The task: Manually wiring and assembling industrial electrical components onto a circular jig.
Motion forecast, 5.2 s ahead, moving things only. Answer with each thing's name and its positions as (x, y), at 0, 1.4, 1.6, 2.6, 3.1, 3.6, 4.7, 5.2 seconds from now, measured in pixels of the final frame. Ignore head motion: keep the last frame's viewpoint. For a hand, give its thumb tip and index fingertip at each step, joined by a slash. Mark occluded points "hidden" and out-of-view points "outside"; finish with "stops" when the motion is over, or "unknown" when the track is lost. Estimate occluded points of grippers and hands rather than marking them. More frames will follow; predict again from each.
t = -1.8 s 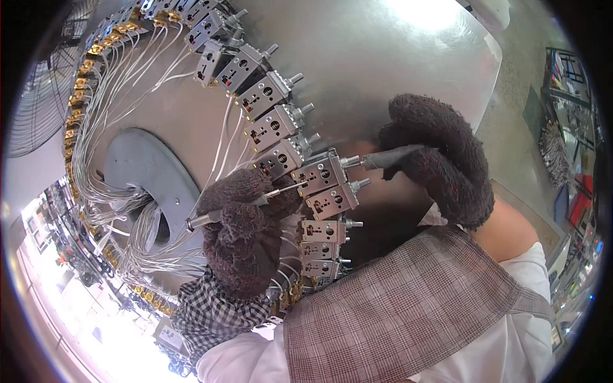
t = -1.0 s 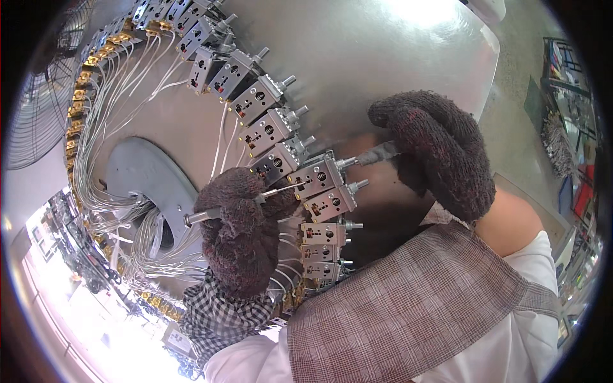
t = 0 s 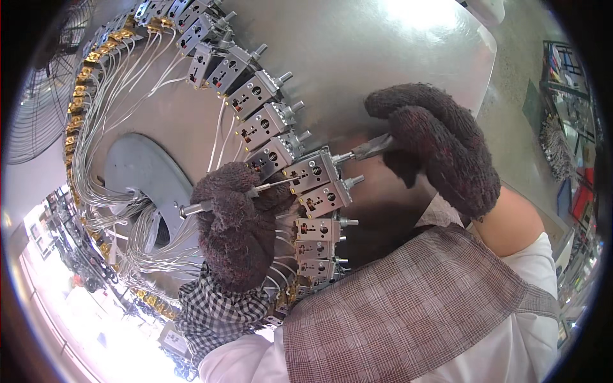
slim metal precision screwdriver: (230, 199) (230, 201) (229, 206) (249, 221) (248, 221) (248, 223) (248, 218) (248, 218)
screwdriver with gray taped handle: (375, 146) (371, 149) (378, 146) (383, 169) stops
left hand: (217, 197)/(234, 169) (219, 204)/(237, 174) (213, 208)/(235, 177) (237, 229)/(268, 189) (242, 236)/(256, 195) (234, 222)/(267, 195) (218, 214)/(275, 185) (234, 208)/(274, 186)
right hand: (405, 122)/(380, 101) (402, 117)/(377, 99) (420, 119)/(390, 95) (418, 154)/(393, 111) (407, 147)/(388, 126) (408, 148)/(386, 120) (409, 138)/(388, 120) (419, 144)/(391, 122)

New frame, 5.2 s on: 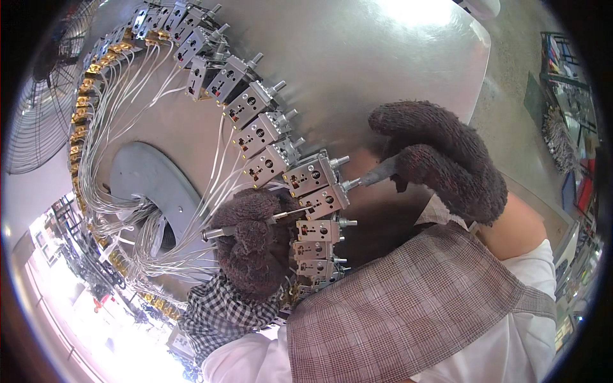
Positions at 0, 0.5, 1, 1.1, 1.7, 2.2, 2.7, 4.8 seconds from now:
slim metal precision screwdriver: (252, 224) (252, 225) (256, 229) (257, 227) (250, 223) (245, 217) (222, 143) (218, 58)
screwdriver with gray taped handle: (381, 172) (382, 175) (382, 174) (383, 173) (380, 173) (393, 154) hidden (343, 4)
metal thermostat with capillary tube: (323, 201) (324, 201) (324, 202) (325, 201) (322, 201) (322, 197) (305, 122) (297, 7)
metal thermostat with capillary tube: (318, 231) (318, 231) (318, 231) (318, 231) (318, 231) (318, 231) (318, 231) (295, 42)
left hand: (239, 215)/(276, 192) (237, 204)/(282, 191) (229, 217)/(284, 189) (230, 220)/(282, 188) (225, 228)/(264, 193) (239, 218)/(260, 189) (206, 144)/(226, 123) (199, 59)/(228, 39)
right hand: (414, 147)/(386, 126) (413, 158)/(387, 126) (402, 137)/(382, 133) (403, 135)/(383, 133) (408, 153)/(383, 119) (421, 142)/(395, 111) (375, 67)/(334, 54) outside

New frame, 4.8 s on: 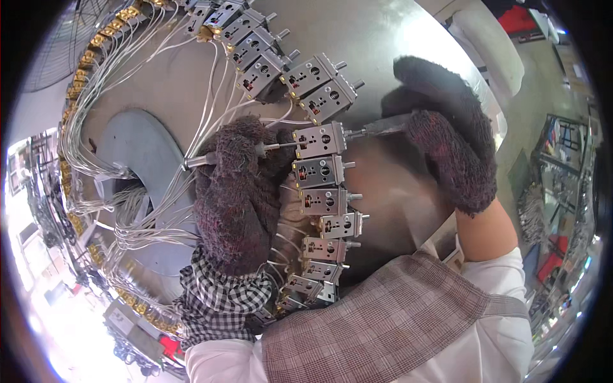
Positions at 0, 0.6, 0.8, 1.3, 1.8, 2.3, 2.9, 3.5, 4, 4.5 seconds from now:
slim metal precision screwdriver: (238, 153) (239, 157) (246, 158) (245, 155) (249, 155) (253, 155) (242, 155) (246, 151) (248, 159) (251, 155)
screwdriver with gray taped handle: (386, 125) (398, 130) (401, 131) (401, 131) (403, 129) (403, 128) (405, 132) (406, 131) (398, 136) (405, 133)
metal thermostat with capillary tube: (319, 141) (329, 142) (334, 142) (334, 140) (337, 139) (339, 140) (332, 140) (336, 138) (331, 144) (336, 140)
left hand: (217, 151)/(252, 123) (240, 140)/(266, 128) (252, 137)/(269, 131) (245, 138)/(269, 131) (245, 138)/(267, 128) (259, 136)/(279, 130) (239, 140)/(271, 127) (238, 133)/(267, 125) (232, 143)/(265, 137) (247, 135)/(274, 129)
right hand: (426, 108)/(407, 78) (424, 110)/(410, 87) (418, 116)/(403, 96) (427, 118)/(411, 91) (429, 115)/(415, 86) (422, 113)/(410, 94) (429, 120)/(415, 90) (438, 117)/(422, 91) (431, 122)/(416, 98) (435, 114)/(418, 94)

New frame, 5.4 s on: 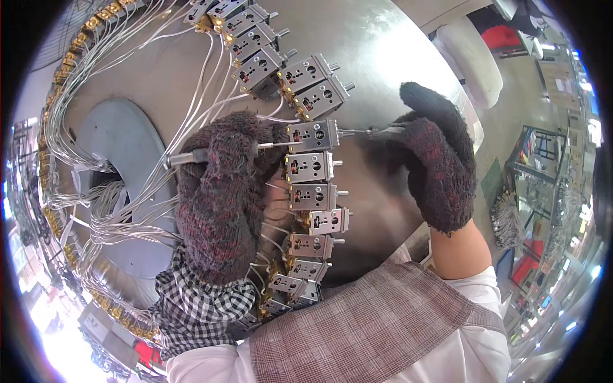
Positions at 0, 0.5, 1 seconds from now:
slim metal precision screwdriver: (228, 151) (214, 176) (212, 168)
screwdriver with gray taped handle: (383, 133) (364, 167) (358, 161)
metal thermostat with capillary tube: (309, 167) (302, 166) (295, 165)
left hand: (222, 135)/(247, 123) (198, 167)/(223, 145) (205, 152)/(233, 138)
right hand: (415, 133)/(406, 100) (393, 162)/(384, 134) (387, 161)/(379, 125)

